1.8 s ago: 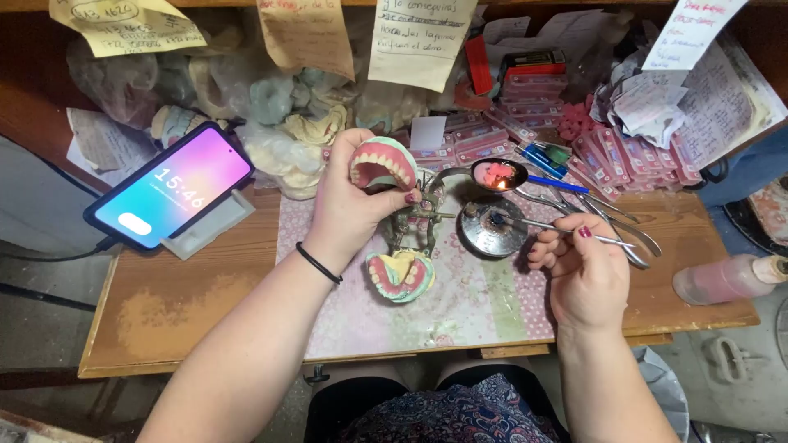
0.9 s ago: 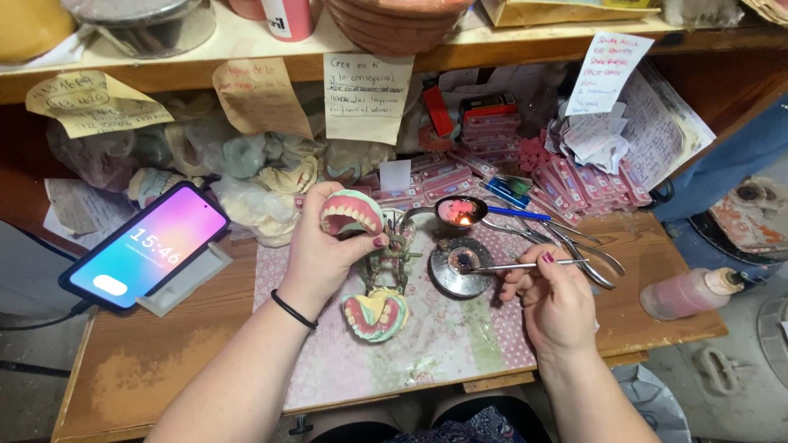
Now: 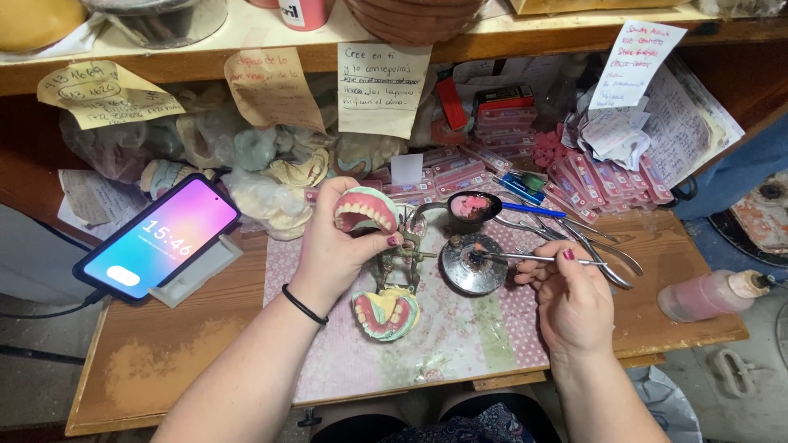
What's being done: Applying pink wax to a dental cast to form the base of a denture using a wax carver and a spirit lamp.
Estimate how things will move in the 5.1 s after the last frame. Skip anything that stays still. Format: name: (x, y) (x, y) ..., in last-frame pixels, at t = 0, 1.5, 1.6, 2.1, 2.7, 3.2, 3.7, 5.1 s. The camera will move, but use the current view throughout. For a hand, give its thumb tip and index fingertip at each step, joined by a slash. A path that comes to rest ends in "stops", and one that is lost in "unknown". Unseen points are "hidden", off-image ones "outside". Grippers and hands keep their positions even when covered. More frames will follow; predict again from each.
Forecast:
metal wax carver: (542, 258) (458, 347) (457, 352) (455, 365) (466, 358) (546, 237) (476, 342) (456, 365)
left hand: (414, 238)/(369, 191) (395, 234)/(349, 187) (395, 232)/(348, 185) (392, 228)/(347, 184) (391, 226)/(348, 184) (395, 230)/(350, 189) stops
right hand: (567, 251)/(540, 250) (481, 355)/(464, 346) (482, 364)/(463, 351) (476, 383)/(457, 366) (484, 374)/(466, 358) (557, 228)/(540, 226) (500, 356)/(481, 343) (474, 385)/(456, 366)

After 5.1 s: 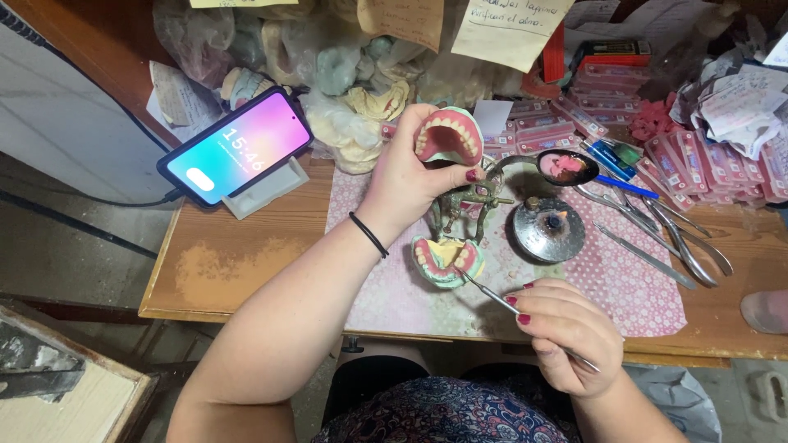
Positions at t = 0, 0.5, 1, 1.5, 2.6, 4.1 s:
metal articulator with upper and lower denture casts: (456, 199) (455, 200) (453, 211) (459, 214) (464, 220) (464, 220)
metal wax carver: (529, 321) (574, 311) (669, 227) (637, 259) (621, 269) (621, 269)
left hand: (483, 174)/(445, 124) (482, 175)/(446, 127) (479, 192)/(457, 137) (482, 198)/(465, 140) (496, 208)/(486, 146) (493, 208)/(485, 147)
right hand: (541, 344)/(522, 323) (573, 325)/(552, 307) (678, 226)/(658, 218) (637, 273)/(639, 260) (524, 289)/(520, 291) (490, 276)/(485, 255)

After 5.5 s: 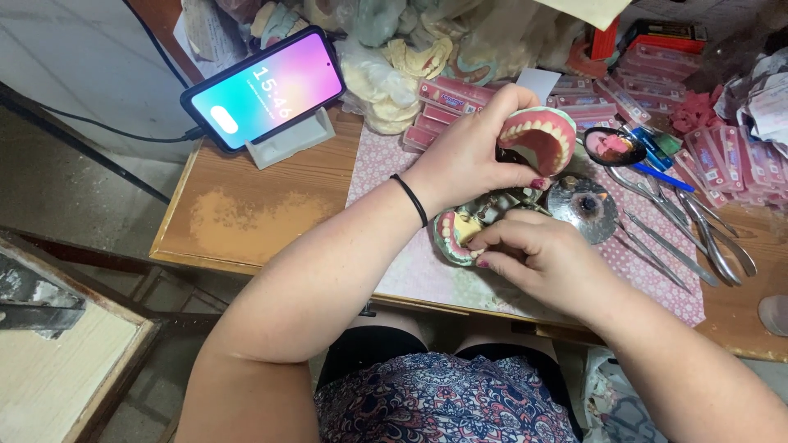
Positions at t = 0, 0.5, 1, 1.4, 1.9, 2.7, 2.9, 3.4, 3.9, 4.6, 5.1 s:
metal articulator with upper and lower denture casts: (499, 193) (498, 194) (497, 195) (497, 195) (499, 194) (498, 194) (499, 194) (508, 182) (539, 220) (532, 234) (532, 241)
left hand: (540, 183)/(543, 109) (539, 181)/(541, 110) (537, 182)/(539, 111) (539, 182)/(541, 112) (542, 184)/(540, 111) (540, 183)/(540, 110) (542, 182)/(541, 111) (546, 155)/(535, 75) (539, 171)/(565, 135) (510, 329)/(552, 180) (516, 293)/(564, 195)
right hand: (478, 253)/(469, 241) (476, 256)/(471, 254) (478, 258)/(484, 259) (480, 258)/(483, 261) (482, 254)/(471, 239) (477, 255)/(469, 251) (480, 257)/(472, 255) (474, 280)/(522, 211) (500, 298)/(527, 252) (503, 287)/(530, 251) (500, 292)/(533, 261)

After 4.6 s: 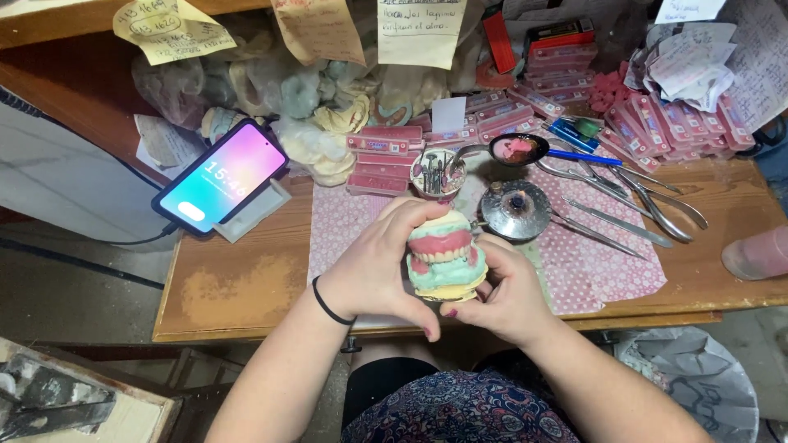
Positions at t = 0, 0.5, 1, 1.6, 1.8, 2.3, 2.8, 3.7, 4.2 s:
metal articulator with upper and lower denture casts: (445, 253) (444, 260) (444, 261) (444, 260) (448, 258) (449, 259) (435, 255) (184, 366) (168, 365)
left hand: (437, 344)/(444, 205) (448, 308)/(452, 217) (448, 303)/(452, 220) (445, 302)/(449, 222) (447, 301)/(449, 219) (458, 302)/(447, 224) (438, 343)/(410, 205) (165, 333)/(194, 302) (142, 335)/(168, 317)
right hand: (435, 306)/(456, 267) (426, 311)/(454, 276) (428, 312)/(456, 276) (428, 312)/(448, 270) (436, 309)/(460, 259) (433, 307)/(463, 250) (430, 320)/(454, 265) (390, 328)/(426, 245) (330, 396)/(318, 387)

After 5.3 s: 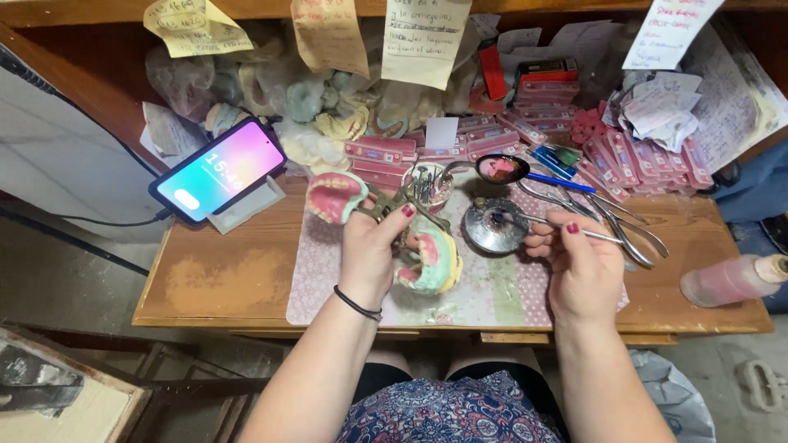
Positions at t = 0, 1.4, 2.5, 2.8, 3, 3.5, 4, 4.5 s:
metal wax carver: (564, 228) (585, 194) (565, 217) (551, 251) (515, 268) (516, 265) (513, 266) (520, 265)
left hand: (413, 208)/(403, 202) (423, 213)/(424, 211) (428, 211)/(422, 214) (424, 214)/(428, 231) (424, 215)/(428, 213) (423, 213)/(428, 212) (429, 206)/(424, 209) (427, 205)/(422, 207)
right hand: (569, 223)/(551, 215) (589, 185)/(573, 184) (582, 210)/(562, 211) (563, 244)/(543, 245) (533, 265)/(513, 263) (532, 263)/(514, 260) (535, 261)/(513, 262) (539, 262)/(516, 260)

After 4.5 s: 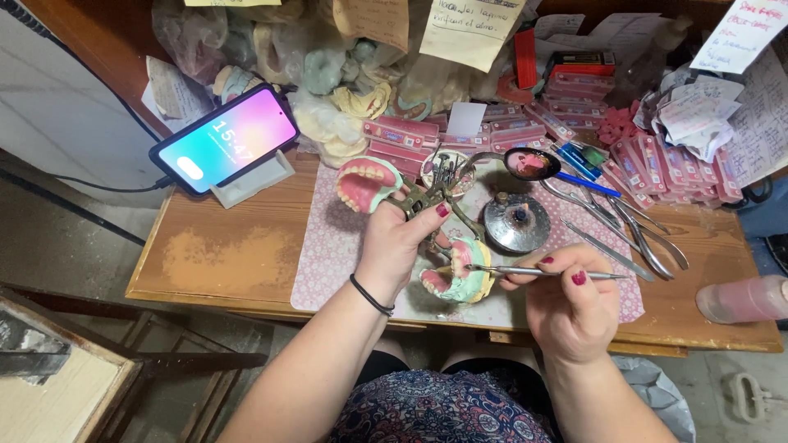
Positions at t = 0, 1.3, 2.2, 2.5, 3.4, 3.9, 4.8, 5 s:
metal wax carver: (548, 272) (593, 222) (559, 293) (551, 295) (549, 295) (543, 286) stops
left hand: (455, 200)/(448, 201) (454, 214)/(442, 212) (451, 217)/(449, 208) stops
right hand: (572, 272)/(545, 267) (608, 209)/(585, 213) (582, 296)/(555, 289) (569, 299)/(545, 292) (565, 301)/(544, 295) (568, 285)/(542, 285) (566, 279)/(542, 276) (565, 288)/(542, 284)

